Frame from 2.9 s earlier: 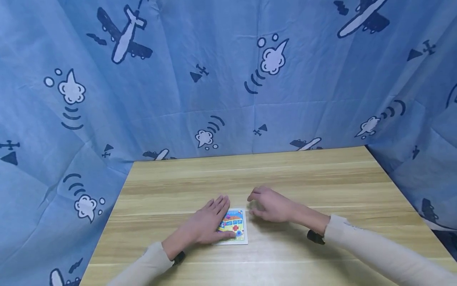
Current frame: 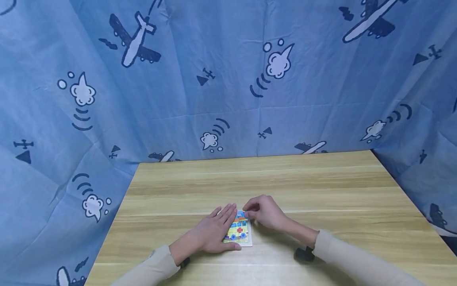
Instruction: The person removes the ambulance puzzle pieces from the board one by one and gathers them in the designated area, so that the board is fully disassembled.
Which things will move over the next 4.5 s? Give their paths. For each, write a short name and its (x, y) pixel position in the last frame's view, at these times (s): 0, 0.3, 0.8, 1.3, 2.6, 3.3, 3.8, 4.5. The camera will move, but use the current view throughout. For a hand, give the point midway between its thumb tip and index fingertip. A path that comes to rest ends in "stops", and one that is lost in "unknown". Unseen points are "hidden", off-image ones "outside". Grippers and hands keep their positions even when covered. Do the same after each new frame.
blue and orange corner puzzle piece: (243, 216) (252, 209) (285, 199) (312, 200) (318, 202) stops
right hand: (252, 213) (262, 205) (294, 196) (322, 197) (326, 198) (320, 192) (278, 202) (249, 217)

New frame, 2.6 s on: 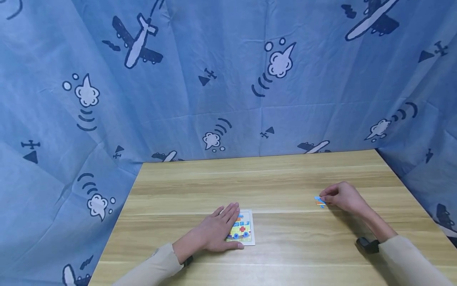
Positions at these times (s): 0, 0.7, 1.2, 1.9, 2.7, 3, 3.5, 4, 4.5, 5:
blue puzzle piece with red siren: hidden hidden (236, 216) (236, 216) (236, 216) (235, 215) (235, 215) (234, 216) (240, 211) (252, 205)
right hand: (329, 198) (323, 192) (280, 201) (251, 217) (247, 217) (246, 216) (246, 215) (246, 213) (252, 209) (264, 202)

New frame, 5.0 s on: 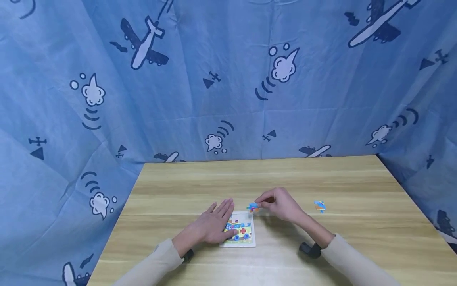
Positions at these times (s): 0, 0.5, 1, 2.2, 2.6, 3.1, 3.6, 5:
blue puzzle piece with red siren: (253, 207) (270, 203) (290, 201) (300, 205) stops
right hand: (265, 204) (282, 201) (302, 200) (312, 204) (311, 204) (311, 205) (293, 199) (239, 217)

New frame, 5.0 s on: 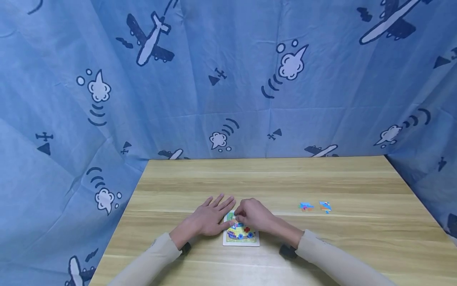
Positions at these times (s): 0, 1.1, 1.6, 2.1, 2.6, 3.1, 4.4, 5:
green corner puzzle piece: (231, 217) (231, 217) (231, 218) (231, 217) (236, 213) (252, 207) (287, 205) (286, 207)
right hand: (243, 216) (243, 217) (244, 216) (242, 215) (249, 209) (265, 203) (298, 202) (296, 203)

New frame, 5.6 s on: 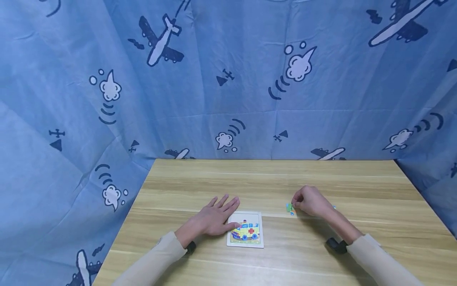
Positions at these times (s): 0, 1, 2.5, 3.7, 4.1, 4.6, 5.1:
yellow puzzle piece with red cross: (253, 229) (253, 229) (253, 229) (253, 226) (264, 215) (295, 205) (324, 218)
right hand: (301, 205) (278, 212) (262, 231) (265, 220) (276, 212) (308, 204) (337, 217)

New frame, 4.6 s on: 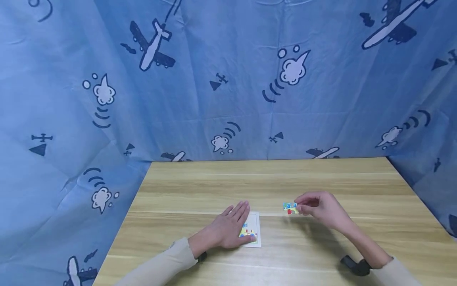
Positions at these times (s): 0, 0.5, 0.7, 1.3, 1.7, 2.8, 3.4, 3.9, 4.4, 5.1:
yellow puzzle piece with red cross: (291, 208) (319, 220) (325, 226) (333, 228) stops
right hand: (303, 207) (332, 219) (338, 223) (346, 225) (345, 224) (344, 225) (305, 211) (267, 219) (253, 230) (252, 231)

